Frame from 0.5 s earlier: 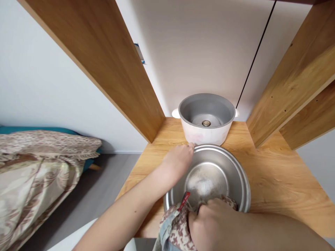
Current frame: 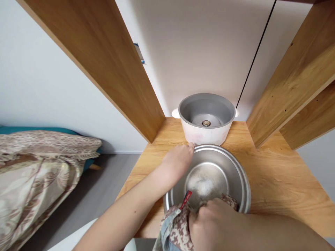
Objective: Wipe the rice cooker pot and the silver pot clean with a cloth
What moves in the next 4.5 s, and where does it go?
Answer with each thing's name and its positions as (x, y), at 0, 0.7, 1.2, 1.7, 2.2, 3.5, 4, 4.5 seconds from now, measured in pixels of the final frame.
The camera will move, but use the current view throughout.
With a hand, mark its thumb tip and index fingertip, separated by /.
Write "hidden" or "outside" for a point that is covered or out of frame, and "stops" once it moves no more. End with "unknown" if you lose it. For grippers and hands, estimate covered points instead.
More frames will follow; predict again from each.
right hand: outside/(192, 233) outside/(189, 236) outside/(190, 238) outside/(190, 234) outside/(191, 235) outside/(192, 233) outside/(190, 242) unknown

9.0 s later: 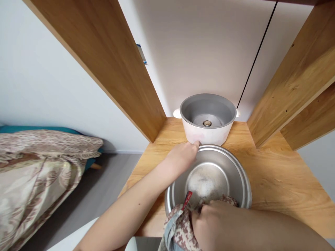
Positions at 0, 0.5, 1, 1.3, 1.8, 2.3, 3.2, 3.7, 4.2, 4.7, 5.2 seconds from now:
right hand: outside/(189, 237) (193, 246)/(193, 238) (190, 246)/(192, 241) outside/(193, 238) outside/(193, 234) outside/(194, 233) outside/(192, 229) outside/(193, 229) unknown

